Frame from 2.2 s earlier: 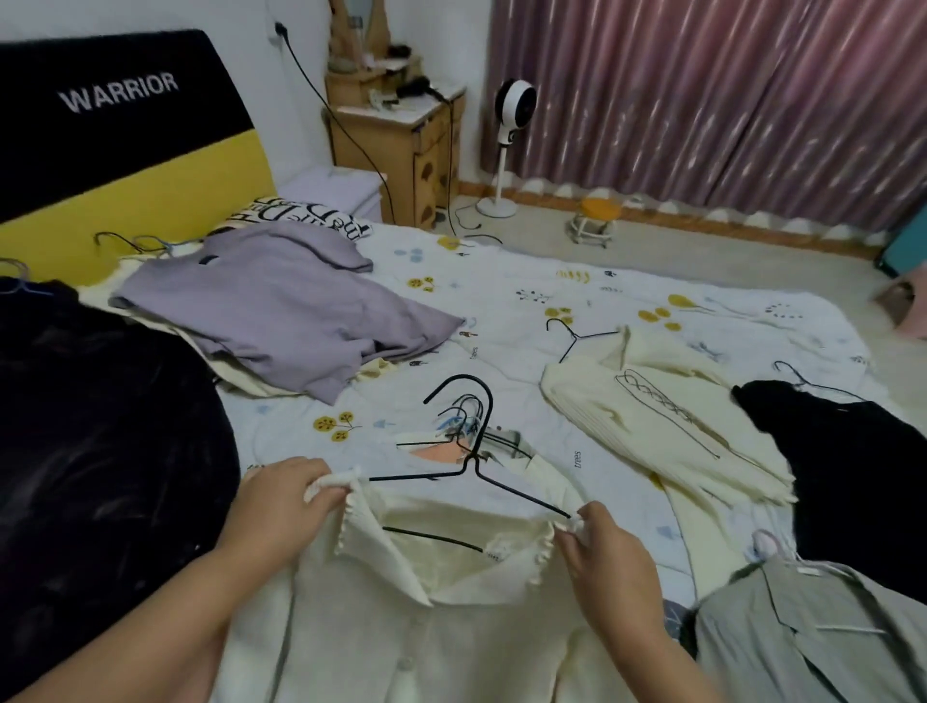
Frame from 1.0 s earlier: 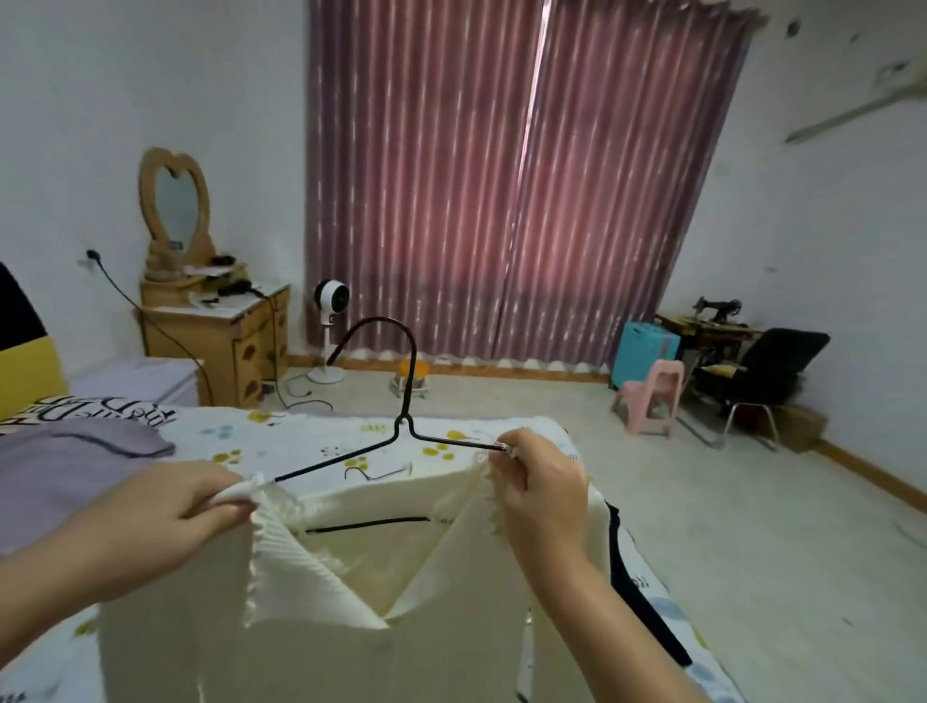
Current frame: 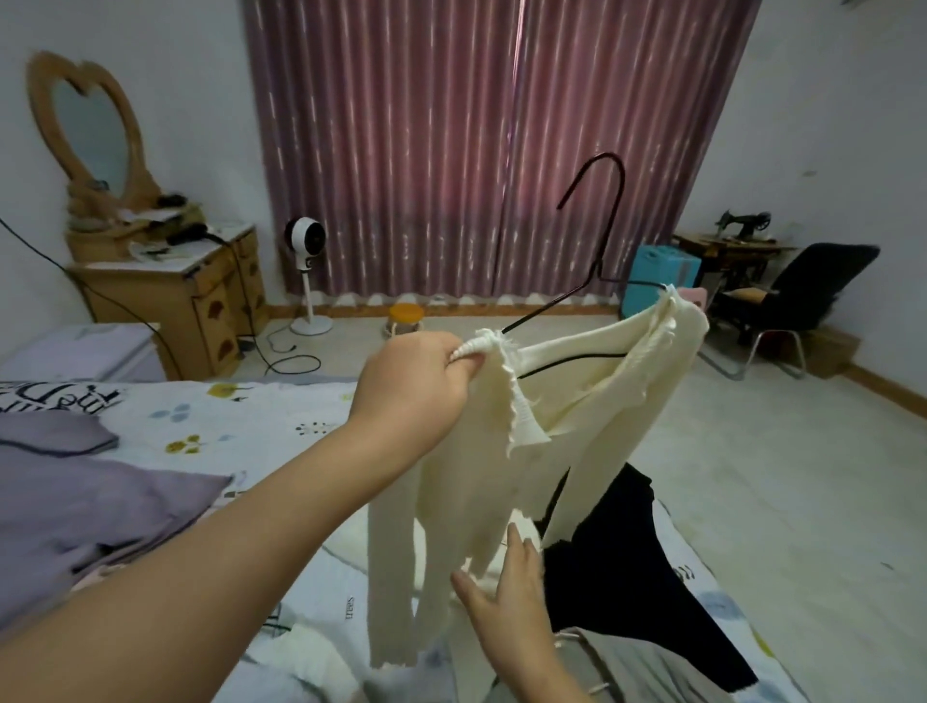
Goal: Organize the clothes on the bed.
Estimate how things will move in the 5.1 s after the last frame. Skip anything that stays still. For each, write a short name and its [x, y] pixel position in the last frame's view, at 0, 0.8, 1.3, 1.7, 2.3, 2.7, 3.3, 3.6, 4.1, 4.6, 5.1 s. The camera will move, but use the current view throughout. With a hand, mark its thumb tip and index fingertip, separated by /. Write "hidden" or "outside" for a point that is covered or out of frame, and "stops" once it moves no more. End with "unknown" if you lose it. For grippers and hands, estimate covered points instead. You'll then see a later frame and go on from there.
cream collared cardigan on black hanger: [514, 457] [460, 514] [436, 548] [441, 554] stops
left hand: [475, 338]/[453, 381] [391, 447]/[388, 466] [350, 481]/[337, 480] [399, 570]/[398, 547] [346, 593]/[344, 606] [207, 658]/[207, 673] outside/[56, 682] outside/[61, 696] outside outside unknown
right hand: [450, 564]/[514, 509] [482, 515]/[495, 488] [459, 549]/[462, 524] [452, 574]/[456, 555] [439, 593]/[439, 595] [349, 656]/[350, 652] outside/[268, 658] outside/[251, 698] outside [172, 686]/outside outside

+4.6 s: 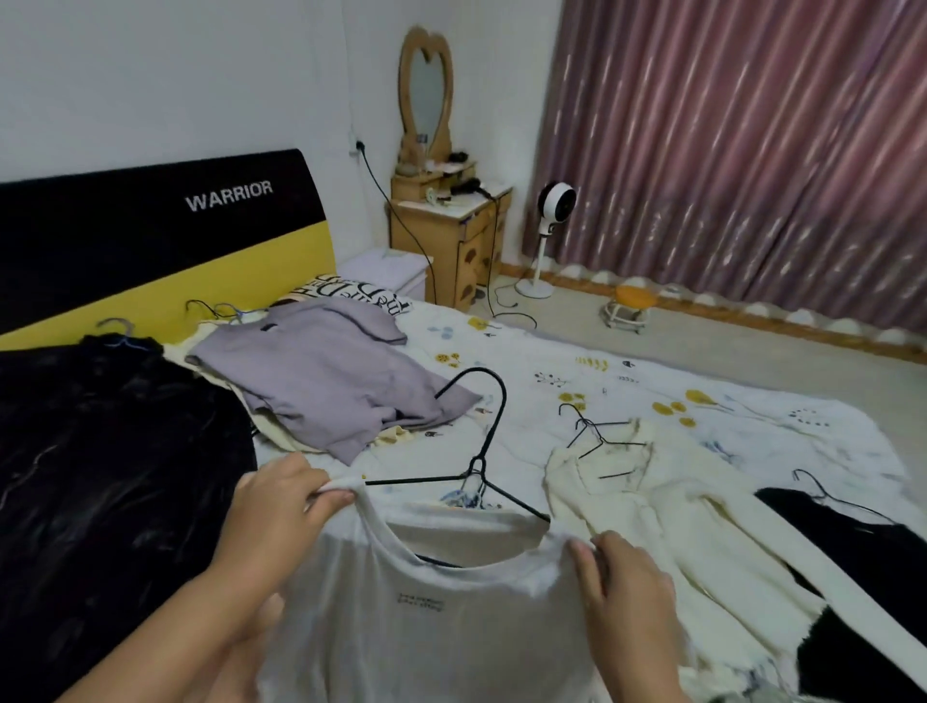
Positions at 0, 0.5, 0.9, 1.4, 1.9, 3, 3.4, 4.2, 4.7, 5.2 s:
white small-text T-shirt on black hanger: [435, 645] outside outside outside hidden outside outside outside outside [914, 611]
left hand: [352, 491]/[319, 513] outside unknown
right hand: [563, 535]/[585, 573] outside unknown

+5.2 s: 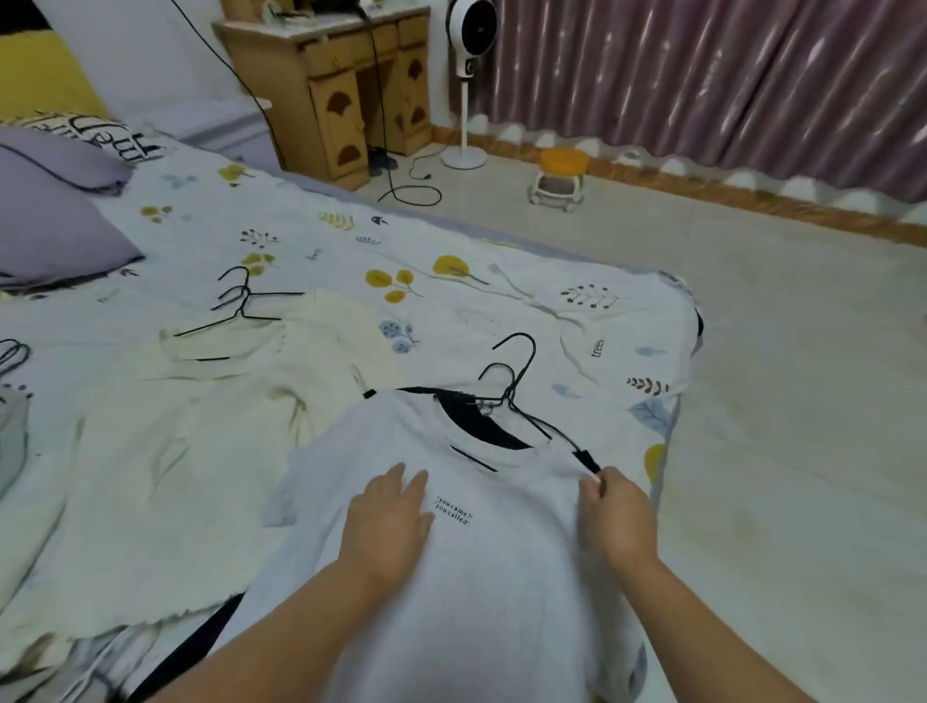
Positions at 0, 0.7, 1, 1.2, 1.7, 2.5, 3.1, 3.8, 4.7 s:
white small-text T-shirt on black hanger: [456, 580] [430, 584] stops
left hand: [428, 500]/[423, 457] [398, 549]/[389, 543] [321, 608]/[320, 582] outside unknown
right hand: [597, 474]/[598, 498] [553, 525]/[548, 505] [487, 558]/[484, 541] outside/[350, 672] unknown

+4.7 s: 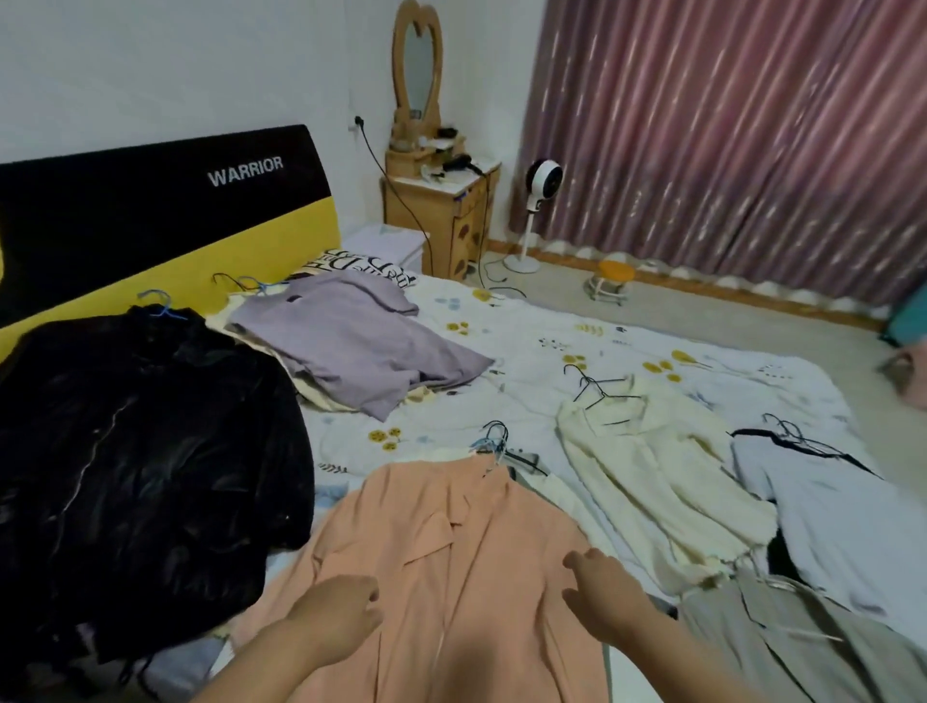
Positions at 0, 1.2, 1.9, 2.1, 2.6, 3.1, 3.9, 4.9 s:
peach blazer on teal hanger: [449, 594] [449, 594] [470, 544] [476, 516] [504, 429] [547, 292] [505, 342] [501, 406]
left hand: [386, 598]/[383, 583] [440, 463]/[439, 448] [438, 426]/[416, 431] [436, 401]/[412, 415] [445, 308]/[424, 297] [472, 128]/[467, 147] [460, 232]/[456, 240] [464, 332]/[460, 335]
right hand: [559, 581]/[563, 561] [542, 506]/[547, 491] [559, 503]/[563, 496] [569, 463]/[584, 471] [639, 353]/[664, 363] [736, 189]/[751, 205] [610, 285]/[622, 282] [578, 362]/[574, 363]

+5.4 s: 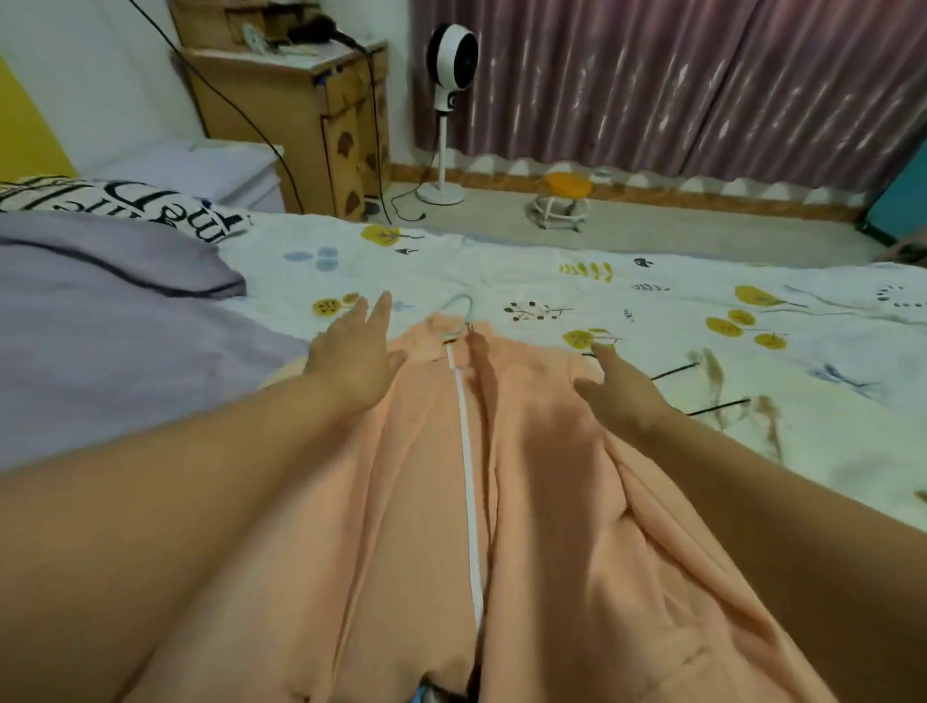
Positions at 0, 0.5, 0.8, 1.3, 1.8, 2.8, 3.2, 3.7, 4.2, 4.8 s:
peach blazer on teal hanger: [463, 522] [586, 474] stops
light grey cartoon T-shirt on pink hanger: hidden hidden outside outside outside hidden hidden hidden outside [0, 412]
left hand: [403, 347]/[381, 287] [402, 628]/[394, 588] outside outside unknown
right hand: [578, 376]/[593, 338] [540, 662]/[539, 623] outside outside unknown

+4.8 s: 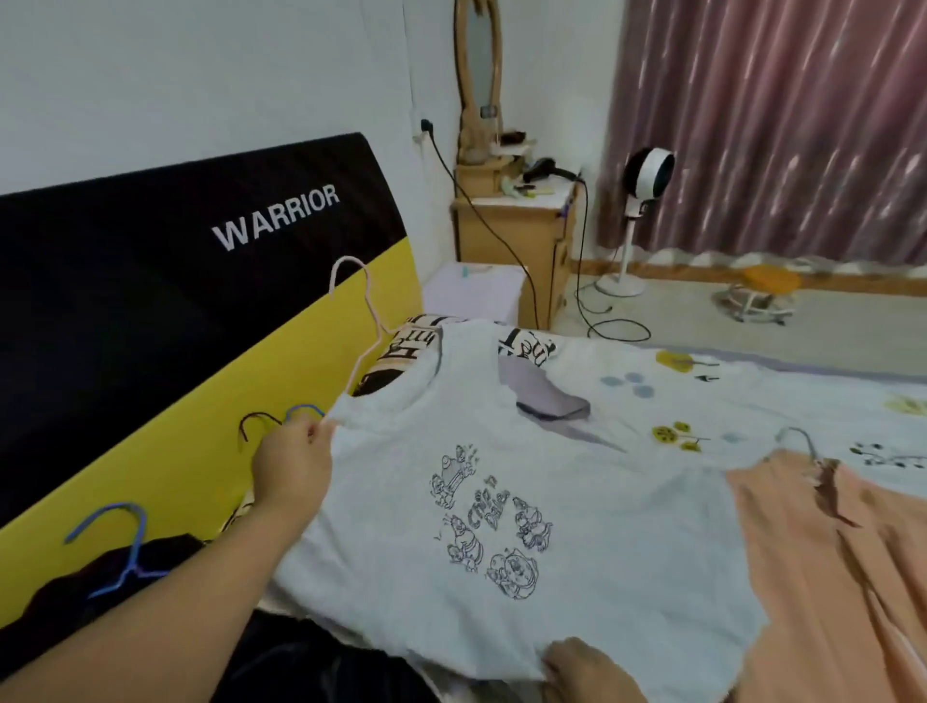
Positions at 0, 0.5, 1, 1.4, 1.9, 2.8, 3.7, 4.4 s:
light grey cartoon T-shirt on pink hanger: [507, 522] [508, 545] [497, 541] stops
left hand: [322, 421]/[319, 446] [354, 531]/[349, 486] [420, 610]/[415, 607] outside outside outside unknown
right hand: [519, 638]/[525, 628] outside outside outside unknown

